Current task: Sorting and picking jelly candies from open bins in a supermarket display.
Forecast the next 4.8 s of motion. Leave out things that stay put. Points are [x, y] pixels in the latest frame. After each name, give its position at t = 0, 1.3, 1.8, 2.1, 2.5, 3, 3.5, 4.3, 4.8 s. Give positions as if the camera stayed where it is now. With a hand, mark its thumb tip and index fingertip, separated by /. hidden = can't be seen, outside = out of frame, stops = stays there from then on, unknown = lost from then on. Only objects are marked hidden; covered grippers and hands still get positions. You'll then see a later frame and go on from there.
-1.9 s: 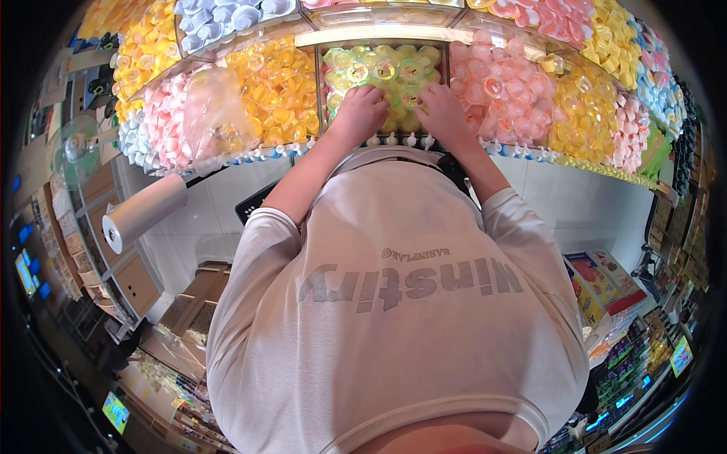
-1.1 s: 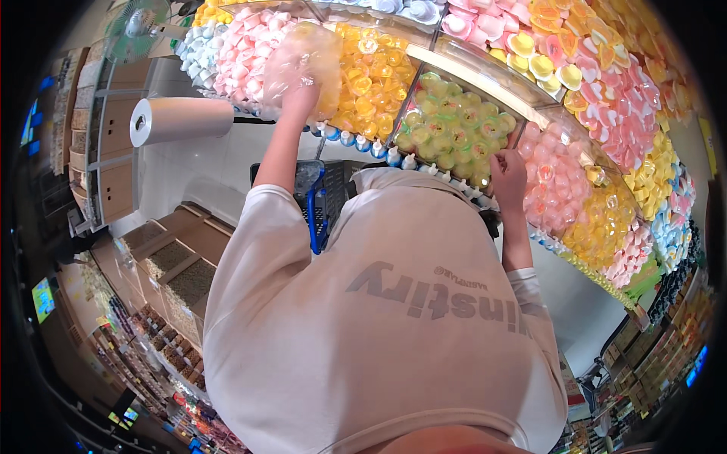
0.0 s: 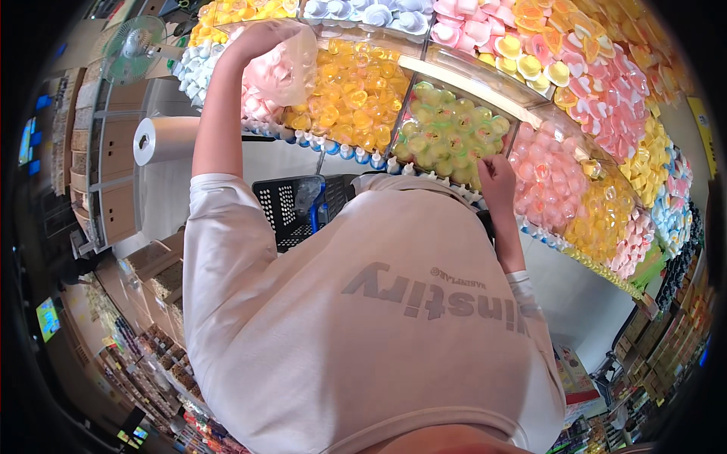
clear plastic bag: [284, 62] [317, 68] [329, 72] [312, 70] [314, 65] [308, 66] [308, 75] [334, 93] [277, 111]
green jelly cup: hidden hidden hidden hidden [349, 64] [344, 68] [356, 70] [313, 75] [287, 80]
left hand: [301, 32]/[292, 32] [342, 63]/[340, 57] [358, 67]/[361, 66] [345, 60]/[353, 58] [336, 51]/[342, 46] [331, 55]/[333, 47] [353, 77]/[361, 60] [367, 86]/[364, 64] [299, 68]/[282, 73]
right hand: [481, 162]/[484, 163] [477, 158]/[481, 158] [490, 167]/[493, 168] [492, 166]/[494, 168] [494, 169]/[497, 170] [491, 169]/[494, 169] [487, 167]/[490, 167] [486, 171]/[489, 170] [478, 166]/[481, 165]

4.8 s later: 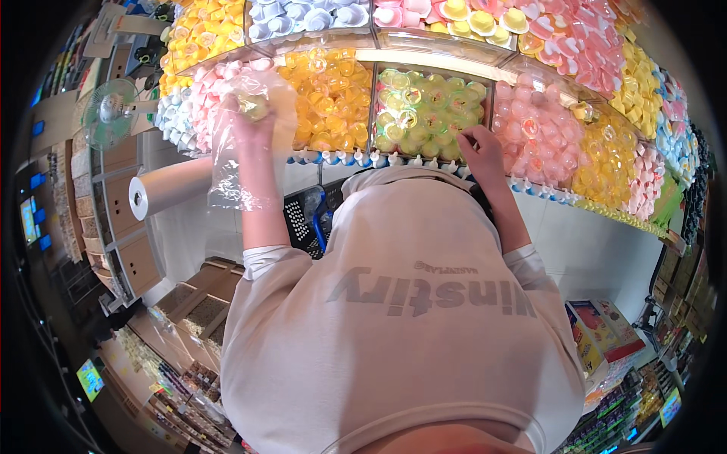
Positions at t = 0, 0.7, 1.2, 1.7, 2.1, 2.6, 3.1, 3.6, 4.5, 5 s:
clear plastic bag: [252, 138] [280, 193] [317, 120] [323, 122] [242, 206] [226, 80] [263, 69] stops
green jelly cup: [253, 107] [313, 179] [282, 178] [308, 160] [242, 236] [252, 78] [399, 136] [438, 152] hidden hidden
left hand: [260, 93]/[248, 101] [320, 194]/[301, 163] [295, 191]/[283, 155] [315, 159]/[309, 141] [233, 231]/[233, 223] [266, 77]/[242, 74] [402, 152]/[391, 126] [440, 169]/[438, 143] [428, 121]/[424, 91] [428, 122]/[427, 96]
right hand: [459, 138]/[463, 137] [323, 160]/[311, 140] [372, 136]/[370, 127] [394, 155]/[386, 131] [402, 160]/[393, 141] [403, 146]/[399, 128] [433, 145]/[433, 124] [440, 156]/[434, 140] [454, 115]/[456, 96] [451, 124]/[454, 101]

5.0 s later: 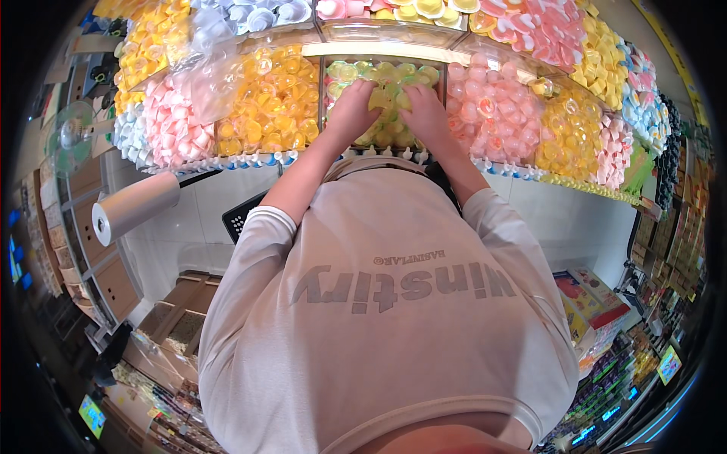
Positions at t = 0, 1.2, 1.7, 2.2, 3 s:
left hand: [379, 111]/[376, 85] [377, 114]/[380, 86] [377, 111]/[374, 85] [322, 116]/[312, 94] [335, 159]/[338, 143]
right hand: [403, 110]/[404, 88] [406, 108]/[410, 87] [399, 109]/[400, 86] [435, 114]/[444, 99] [456, 163]/[460, 155]

